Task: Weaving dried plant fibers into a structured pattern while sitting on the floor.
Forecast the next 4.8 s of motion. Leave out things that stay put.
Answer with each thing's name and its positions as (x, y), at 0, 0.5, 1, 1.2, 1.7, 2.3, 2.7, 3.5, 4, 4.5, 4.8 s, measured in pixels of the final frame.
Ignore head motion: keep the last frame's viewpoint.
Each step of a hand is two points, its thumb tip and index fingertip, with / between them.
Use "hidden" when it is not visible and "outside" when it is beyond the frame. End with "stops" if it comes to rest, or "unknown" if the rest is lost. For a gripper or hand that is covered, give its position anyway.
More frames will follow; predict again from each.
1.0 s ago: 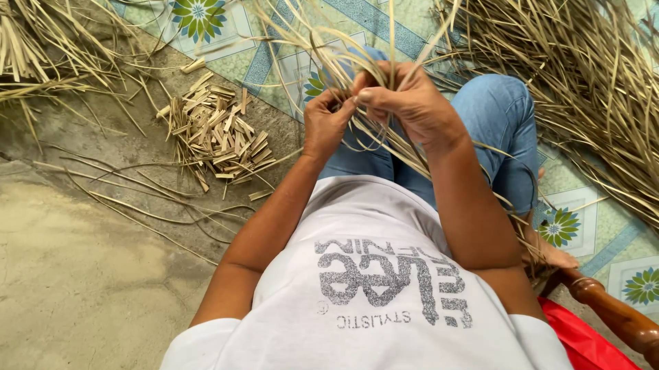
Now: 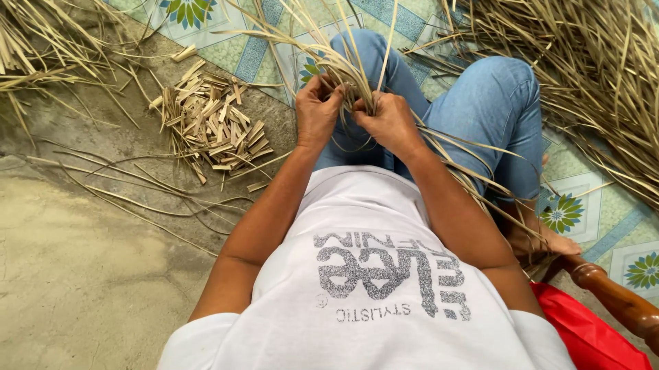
right hand: (355, 116)/(355, 109) (365, 103)/(370, 99) (361, 101)/(367, 102) (370, 96)/(378, 98) (363, 104)/(377, 103) (362, 105)/(372, 103) (362, 107)/(369, 104) (351, 82)/(358, 90) (345, 91)/(357, 105) (343, 108)/(350, 106) (371, 76)/(369, 76)

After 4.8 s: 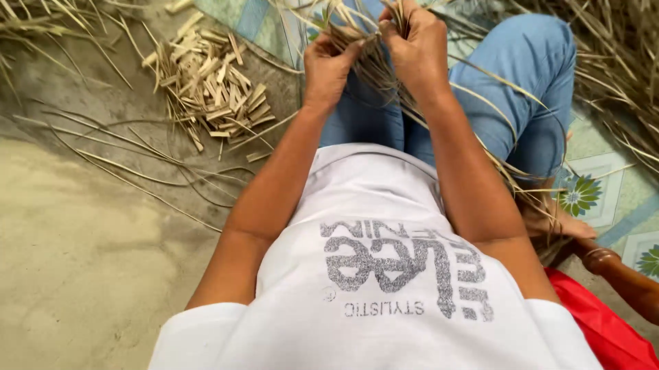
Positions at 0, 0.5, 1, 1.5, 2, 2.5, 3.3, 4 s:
partly woven bundle of dried fiber strips: (366, 36) (365, 49) (356, 37) (372, 33) (366, 53) (366, 69) (375, 40) (363, 37)
right hand: (384, 27)/(381, 27) (375, 38)/(384, 38) (364, 41)/(375, 40) (377, 66)/(386, 62) (372, 69)/(376, 64) (388, 65)/(398, 72) (381, 62)/(393, 68) (371, 48)/(383, 52)

